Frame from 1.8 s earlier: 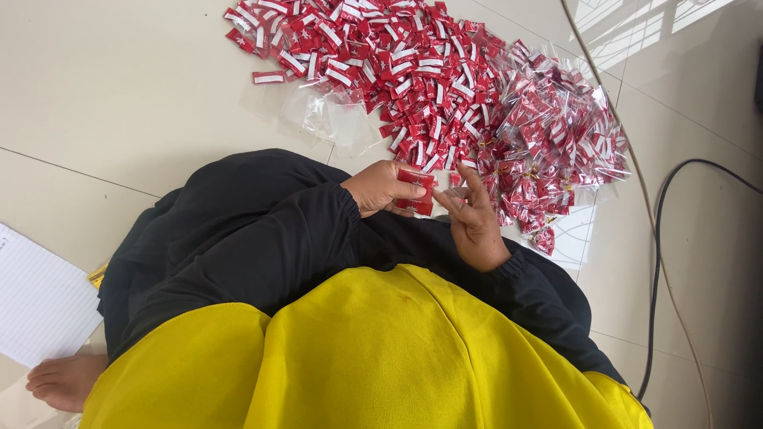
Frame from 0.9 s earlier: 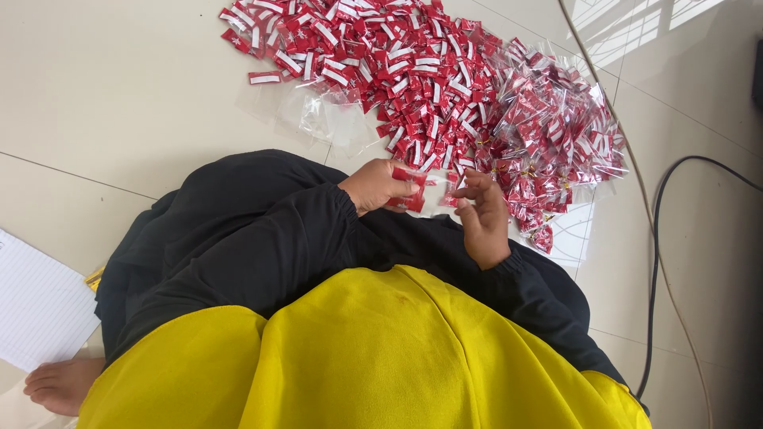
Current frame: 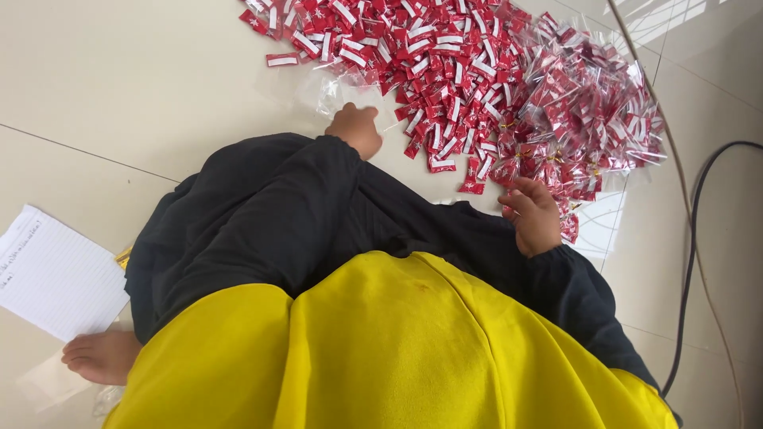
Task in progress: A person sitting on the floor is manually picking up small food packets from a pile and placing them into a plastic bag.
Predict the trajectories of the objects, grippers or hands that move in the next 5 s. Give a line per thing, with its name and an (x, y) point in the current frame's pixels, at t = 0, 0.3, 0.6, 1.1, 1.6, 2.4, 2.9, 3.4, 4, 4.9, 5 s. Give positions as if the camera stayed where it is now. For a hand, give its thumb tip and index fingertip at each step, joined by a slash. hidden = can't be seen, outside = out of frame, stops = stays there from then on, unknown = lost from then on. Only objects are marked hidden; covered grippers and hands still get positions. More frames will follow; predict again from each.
small clear plastic bag: hidden (349, 99) (345, 94) (448, 186) (440, 188) (456, 200) (399, 166) (400, 146) (406, 151) (410, 144) (414, 147)
red and white food packet: (473, 178) (473, 178) (473, 178) (473, 178) (473, 178) (473, 178) (473, 178) (469, 175) (464, 172) (426, 180) (429, 177)
left hand: (374, 132)/(372, 113) (367, 144)/(371, 128) (365, 110)/(370, 97) (430, 185)/(439, 173) (445, 184)/(440, 178) (443, 161)/(437, 203) (410, 148)/(406, 154) (399, 131)/(397, 140) (396, 141)/(400, 151) (407, 133)/(404, 139) (414, 141)/(412, 143)
right hand: (517, 194)/(522, 179) (499, 198)/(498, 187) (491, 199)/(490, 190) (459, 201)/(466, 184) (460, 197)/(463, 194) (474, 197)/(471, 199) (461, 210)/(458, 202) (454, 167)/(448, 148) (473, 177)/(472, 173) (435, 189)/(439, 184) (438, 187)/(444, 182)

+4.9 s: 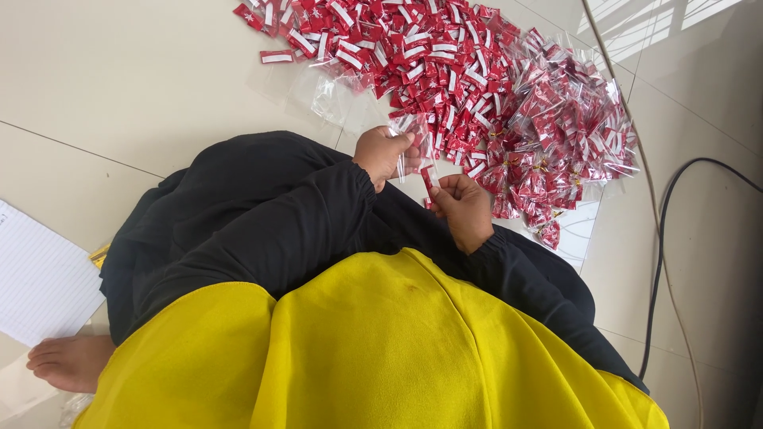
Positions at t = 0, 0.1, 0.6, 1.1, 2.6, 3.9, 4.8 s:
red and white food packet: (429, 181) (431, 178) (431, 158) (426, 161) (416, 142) (417, 126) (416, 127)
red and white food packet: (430, 205) (430, 205) (430, 205) (430, 205) (445, 184) (433, 176) (438, 173)
right hand: (435, 190)/(439, 186) (437, 189)/(443, 183) (455, 193)/(448, 179) (452, 196)/(435, 175) (450, 194)/(453, 183) (438, 184)/(443, 183) (445, 184)/(450, 183)

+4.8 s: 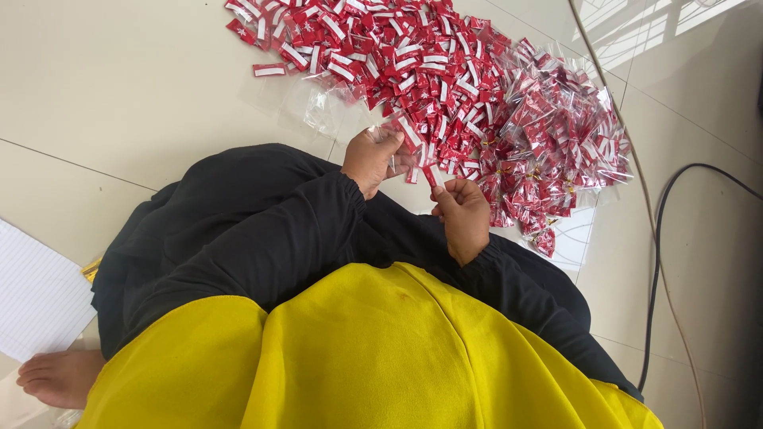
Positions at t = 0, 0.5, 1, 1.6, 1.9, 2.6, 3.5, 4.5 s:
small clear plastic bag: (399, 144) (414, 152) (408, 153) (417, 165) (418, 167) (404, 150) (401, 150) (408, 152)
red and white food packet: (408, 132) (423, 141) (418, 139) (427, 155) (426, 160) (409, 142) stops
red and white food packet: (432, 178) (418, 175) (414, 172) (415, 162) (414, 163) (398, 146) (397, 147) (404, 147)
red and white food packet: hidden hidden (467, 175) (467, 175) (467, 175) (459, 185) (450, 191) (443, 183)
left hand: (398, 133)/(398, 136) (414, 143)/(408, 146) (411, 140)/(405, 143) (416, 155)/(413, 157) (415, 162)/(417, 158) (396, 145)/(387, 141) (394, 146)/(392, 146) (397, 144)/(395, 143)
right hand: (439, 188)/(444, 187) (431, 186)/(437, 182) (431, 208)/(421, 182) (435, 208)/(418, 179) (432, 206)/(421, 173) (463, 202)/(461, 181) (462, 201)/(455, 190) (447, 194)/(443, 182)

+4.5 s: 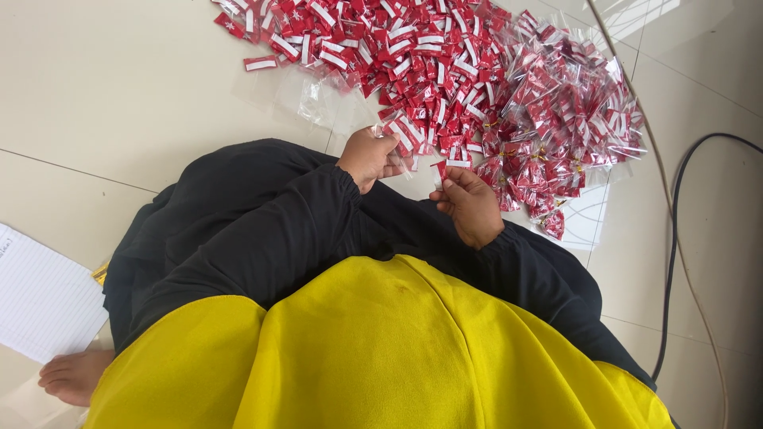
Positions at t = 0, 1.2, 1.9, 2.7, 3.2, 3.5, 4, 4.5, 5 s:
small clear plastic bag: (405, 142) (413, 141) (422, 154) (421, 153) (420, 149) (419, 152) (417, 159) (413, 153) (417, 162)
red and white food packet: (411, 131) (424, 131) (430, 145) (431, 145) (427, 141) (427, 144) stops
red and white food packet: (401, 137) (412, 136) (419, 146) (420, 147) (417, 143) (418, 147) stops
red and white food packet: (442, 173) (414, 163) (412, 164) (412, 162) (411, 157) (408, 154) stops
left hand: (394, 135)/(392, 133) (405, 136)/(407, 134) (413, 150)/(419, 143) (411, 150)/(415, 146) (413, 147)/(415, 141) (413, 155)/(415, 146) (411, 162)/(415, 151) (409, 160)/(412, 150) (413, 165)/(418, 153)
right hand: (447, 184)/(443, 171) (439, 194)/(426, 169) (428, 203)/(414, 172) (427, 206)/(417, 170) (423, 210)/(417, 170) (423, 210)/(416, 171) (426, 212)/(417, 173) (429, 210)/(425, 168) (434, 207)/(435, 168)

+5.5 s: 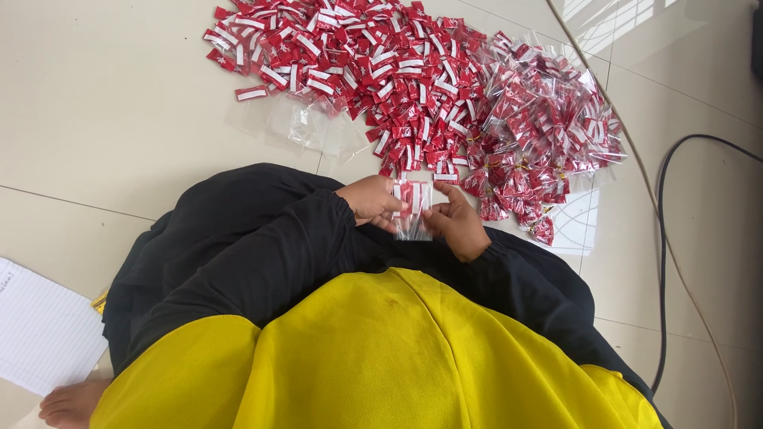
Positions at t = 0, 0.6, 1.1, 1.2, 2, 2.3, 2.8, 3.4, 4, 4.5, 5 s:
small clear plastic bag: (412, 207) (552, 119) hidden hidden hidden hidden hidden hidden hidden hidden hidden
small clear plastic bag: hidden hidden (319, 122) (319, 122) (317, 88) (291, 69) (292, 90) (416, 204) (417, 173) (371, 173) (387, 175)
left hand: (403, 205)/(407, 193) (397, 199)/(395, 203) (345, 173)/(351, 147) (345, 170)/(351, 148) (310, 96)/(308, 91) (298, 90)/(296, 100) (299, 97)/(283, 113) (426, 170)/(414, 172) (410, 160)/(419, 156) (366, 154)/(370, 155) (379, 157)/(387, 158)
right hand: (427, 213)/(437, 184) (558, 156)/(578, 135) (449, 219)/(445, 208) (448, 218)/(443, 207) (442, 223)/(439, 211) (441, 222)/(438, 212) (441, 220)/(437, 210) (437, 209)/(440, 202) (457, 197)/(448, 196) (417, 206)/(405, 188) (445, 141)/(439, 137)

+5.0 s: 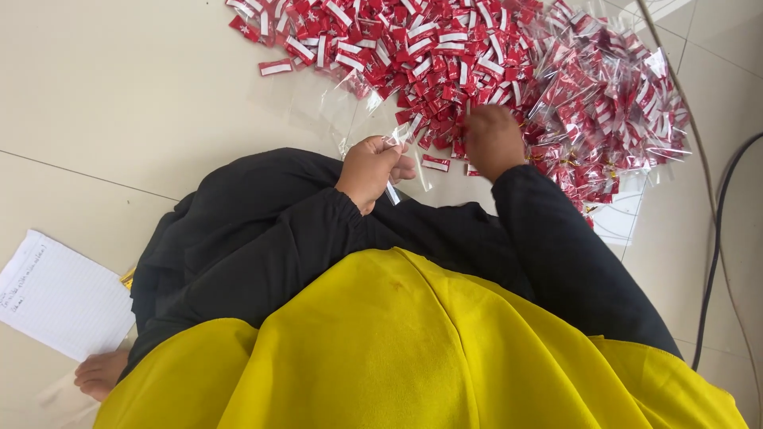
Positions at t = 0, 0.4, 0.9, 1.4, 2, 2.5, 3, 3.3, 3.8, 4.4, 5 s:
small clear plastic bag: (404, 167) (403, 166) (394, 168) (396, 168) (394, 167) (394, 164) (402, 165) (407, 169) (415, 170) (413, 171) (427, 181)
red and white food packet: hidden hidden hidden hidden (485, 182) (438, 192) (423, 186) (420, 182) (413, 181) stops
left hand: (395, 149)/(405, 149) (395, 153)/(402, 150) (395, 160)/(403, 150) (397, 161)/(400, 152) (397, 162)/(399, 154) (397, 150)/(396, 146) (402, 150)/(401, 147) (410, 157)/(408, 153) (410, 158)/(409, 153) (413, 159)/(411, 153) (420, 173)/(421, 169)
right hand: (472, 129)/(465, 125) (458, 155)/(459, 120) (475, 180)/(483, 150) (517, 181)/(511, 164) (490, 194)/(494, 181) (443, 204)/(446, 190) (434, 198)/(436, 189) (432, 195)/(436, 188) (435, 212)/(426, 187) (435, 218)/(413, 190) (431, 217)/(434, 193)

